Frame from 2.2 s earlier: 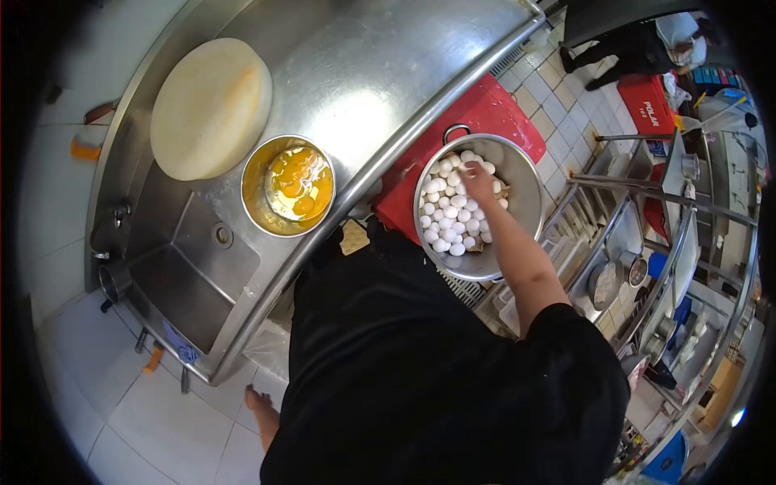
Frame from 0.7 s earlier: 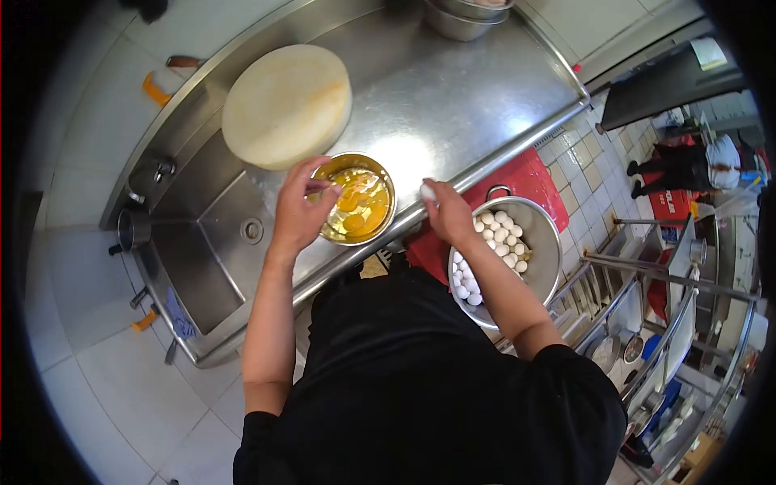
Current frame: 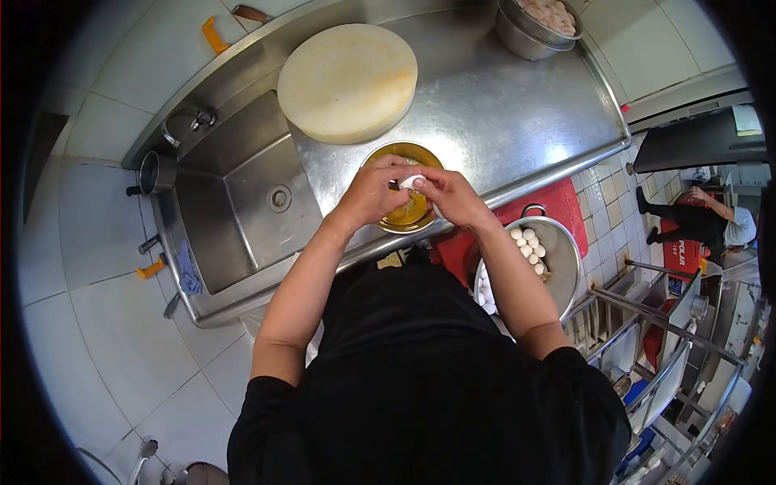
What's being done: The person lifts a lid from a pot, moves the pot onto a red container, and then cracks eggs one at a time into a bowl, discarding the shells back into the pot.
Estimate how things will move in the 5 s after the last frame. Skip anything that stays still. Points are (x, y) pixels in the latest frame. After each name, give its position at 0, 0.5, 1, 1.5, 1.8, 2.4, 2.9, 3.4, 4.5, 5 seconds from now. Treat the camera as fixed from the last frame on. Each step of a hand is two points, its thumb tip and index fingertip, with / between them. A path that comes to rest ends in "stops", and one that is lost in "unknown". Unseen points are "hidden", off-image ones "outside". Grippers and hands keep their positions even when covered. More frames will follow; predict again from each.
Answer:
white egg: (411, 182) (409, 187) (379, 178) (414, 183) (391, 183) (332, 186) hidden hidden hidden hidden
white egg: hidden hidden (477, 188) (438, 177) (411, 180) (343, 180) hidden hidden hidden hidden
white egg: hidden hidden hidden hidden hidden hidden hidden hidden (526, 250) (460, 201)
white egg: hidden hidden hidden hidden hidden hidden hidden hidden (519, 266) (488, 250)
left hand: (405, 190)/(420, 168) (414, 192)/(421, 165) (379, 160)/(388, 162) (438, 192)/(437, 165) (404, 193)/(413, 169) (347, 187)/(344, 165) (237, 338)/(233, 336) (237, 350)/(221, 348) (211, 290)/(197, 281) (357, 175)/(352, 151)
right hand: (414, 182)/(405, 175) (416, 179)/(421, 162) (474, 197)/(477, 176) (448, 171)/(432, 168) (420, 183)/(409, 175) (496, 179)/(492, 172) (485, 245)/(496, 236) (490, 232)/(509, 233) (532, 246)/(530, 244) (455, 207)/(463, 188)

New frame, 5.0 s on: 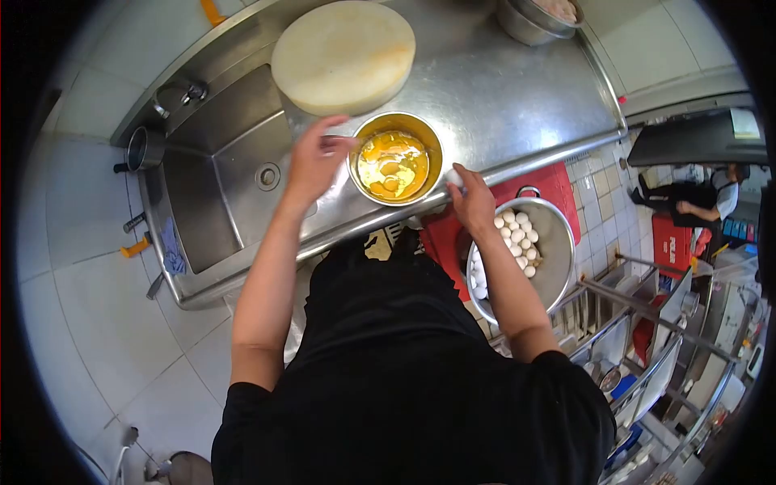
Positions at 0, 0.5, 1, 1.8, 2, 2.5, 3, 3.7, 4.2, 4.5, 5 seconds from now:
white egg: (455, 177) (409, 155) (413, 144) (390, 143) (409, 152) (388, 154) (403, 155) (221, 328) hidden hidden hidden
white egg: (483, 229) (426, 193) (440, 179) (460, 159) (429, 149) (407, 149) (411, 153) (225, 312) hidden hidden hidden
left hand: (351, 143)/(346, 119) (413, 166)/(420, 144) (407, 156)/(417, 132) (413, 145)/(413, 132) (428, 162)/(433, 132) (399, 162)/(411, 142) (419, 158)/(427, 134) (222, 317)/(222, 307) (213, 324)/(192, 318) (202, 301)/(184, 295) (361, 173)/(356, 138)
right hand: (450, 183)/(458, 164) (421, 147)/(404, 153) (416, 146)/(413, 129) (462, 154)/(462, 148) (441, 136)/(422, 142) (417, 145)/(414, 147) (422, 140)/(415, 131) (504, 243)/(524, 239) (502, 233)/(519, 228) (500, 238)/(511, 232) (536, 206)/(520, 186)

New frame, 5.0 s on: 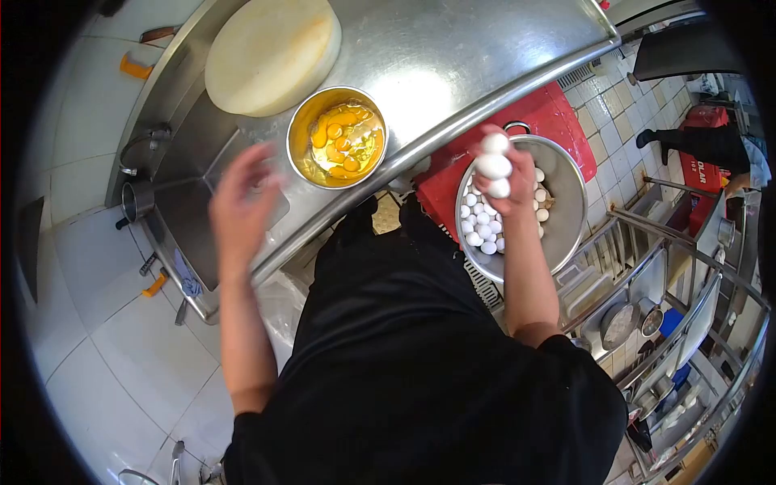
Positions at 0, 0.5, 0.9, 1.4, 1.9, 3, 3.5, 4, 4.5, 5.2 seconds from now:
white egg: (495, 144) (346, 128) (312, 155) (315, 144) (313, 141) hidden (289, 169) (307, 140) (291, 157) (241, 251)
white egg: (492, 166) (438, 130) (420, 122) (337, 133) (334, 130) (244, 313) hidden hidden hidden hidden
white egg: (496, 187) (456, 179) (421, 174) (373, 168) (365, 168) (429, 122) (354, 118) (330, 131) (306, 142) (244, 308)
left hand: (277, 178)/(263, 145) (355, 140)/(352, 120) (319, 134)/(327, 129) (336, 148)/(338, 120) (333, 141)/(333, 117) (255, 316)/(231, 309) (314, 165)/(297, 129) (325, 145)/(331, 116) (318, 154)/(304, 126) (249, 308)/(244, 306)
right hand: (511, 148)/(487, 128) (432, 141)/(438, 113) (417, 128)/(423, 102) (341, 130)/(333, 131) (337, 135)/(334, 124) (427, 135)/(431, 116) (365, 104)/(350, 110) (339, 123)/(331, 126) (312, 126)/(313, 120) (456, 85)/(450, 83)

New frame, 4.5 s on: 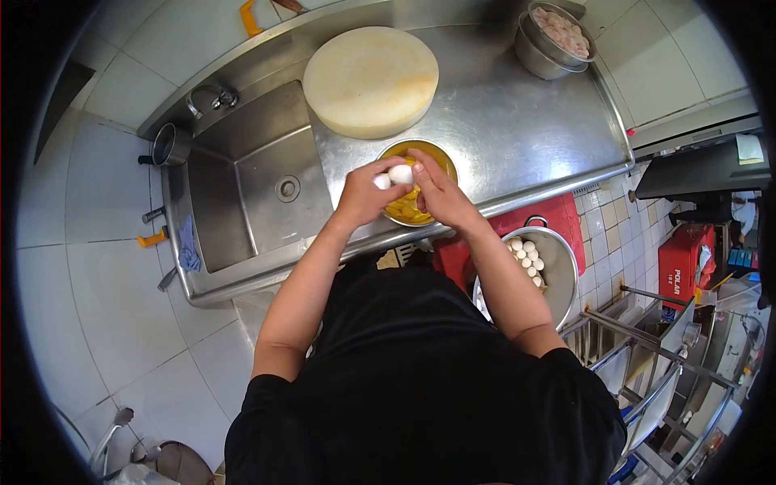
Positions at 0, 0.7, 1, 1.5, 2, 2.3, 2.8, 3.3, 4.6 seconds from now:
white egg: (382, 181) (283, 244) (253, 265) (480, 188) (461, 177) (439, 178) (434, 170) (439, 177) hidden
white egg: (401, 175) (240, 303) hidden hidden hidden hidden hidden hidden hidden
left hand: (408, 188)/(403, 161) (247, 304)/(239, 301) (240, 244)/(244, 240) (449, 163)/(447, 150) (459, 189)/(463, 164) (438, 186)/(448, 163) (421, 178)/(438, 160) (440, 191)/(444, 164) (219, 270)/(205, 260)
right hand: (418, 165)/(410, 159) (516, 176)/(510, 173) (481, 174)/(480, 167) (472, 191)/(480, 174) (477, 168)/(455, 167) (452, 168)/(433, 171) (444, 181)/(439, 156) (461, 200)/(467, 174) (532, 243)/(516, 240)

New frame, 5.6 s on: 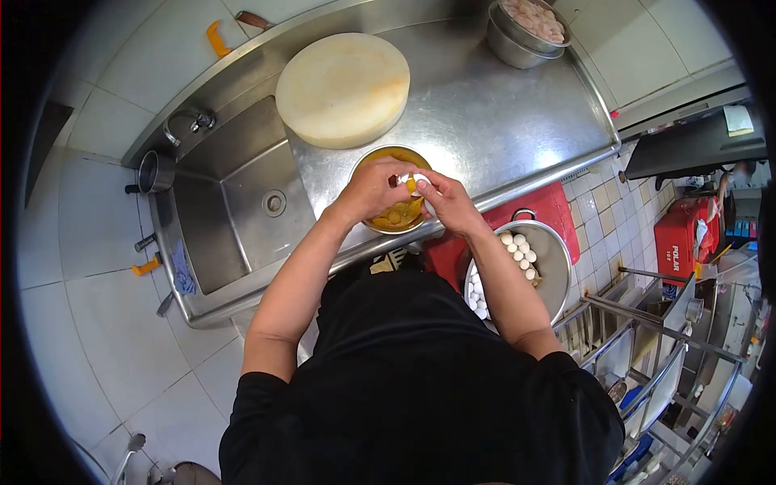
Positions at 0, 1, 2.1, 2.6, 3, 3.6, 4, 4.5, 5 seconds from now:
white egg: (413, 182) (399, 177) (307, 218) hidden hidden hidden hidden hidden hidden
white egg: (429, 209) (462, 190) (318, 213) hidden hidden hidden hidden hidden hidden
white egg: hidden hidden hidden hidden hidden hidden hidden (525, 251) (461, 200)
white egg: hidden hidden hidden hidden hidden hidden hidden (525, 269) (486, 247)
left hand: (407, 190)/(415, 172) (421, 184)/(416, 183) (318, 225)/(313, 195) (250, 356)/(244, 341) (242, 324)/(228, 316) (222, 302)/(212, 293) (224, 284)/(215, 276) (215, 253)/(208, 245) (369, 175)/(367, 153)
right hand: (417, 184)/(408, 178) (459, 194)/(460, 184) (504, 201)/(501, 199) (455, 286)/(465, 286) (461, 277)/(461, 276) (464, 274)/(467, 283) (458, 275)/(462, 285) (534, 250)/(524, 242) (459, 210)/(466, 191)

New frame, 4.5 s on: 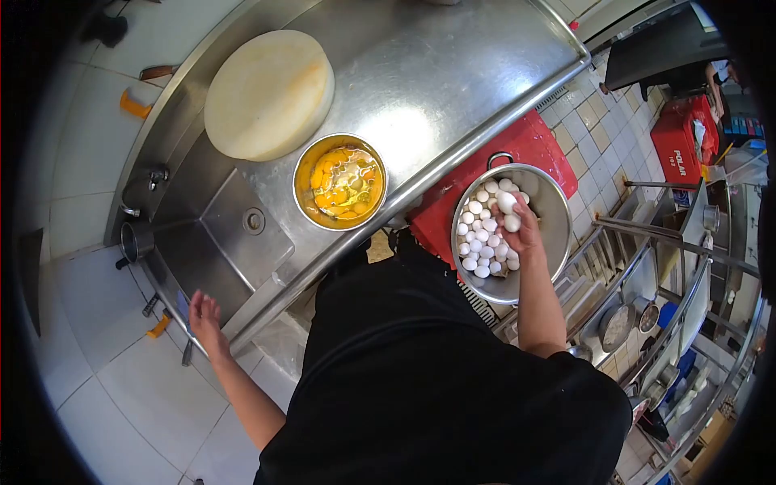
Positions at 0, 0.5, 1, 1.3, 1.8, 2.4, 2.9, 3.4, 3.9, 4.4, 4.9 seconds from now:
white egg: (507, 202) (419, 168) (350, 178) (340, 179) (296, 189) (331, 183) (327, 183) (332, 185) (273, 354) hidden hidden
white egg: (512, 222) (456, 214) (377, 204) (392, 186) (413, 161) (351, 170) (344, 174) (347, 171) (272, 343) hidden hidden
left hand: (204, 299)/(198, 292) (303, 182)/(295, 160) (346, 192)/(350, 165) (336, 197)/(331, 167) (288, 175)/(300, 173) (354, 183)/(354, 160) (343, 187)/(343, 162) (356, 182)/(345, 155) (276, 351)/(275, 337) (269, 354)/(255, 350) (203, 314)/(191, 308)
right hand: (516, 199)/(505, 192) (419, 179)/(421, 156) (354, 182)/(343, 171) (349, 184)/(343, 157) (407, 172)/(411, 155) (362, 163)/(350, 163) (350, 174)/(342, 169) (368, 175)/(365, 151) (480, 263)/(494, 261) (459, 258)/(480, 261) (488, 214)/(480, 196)

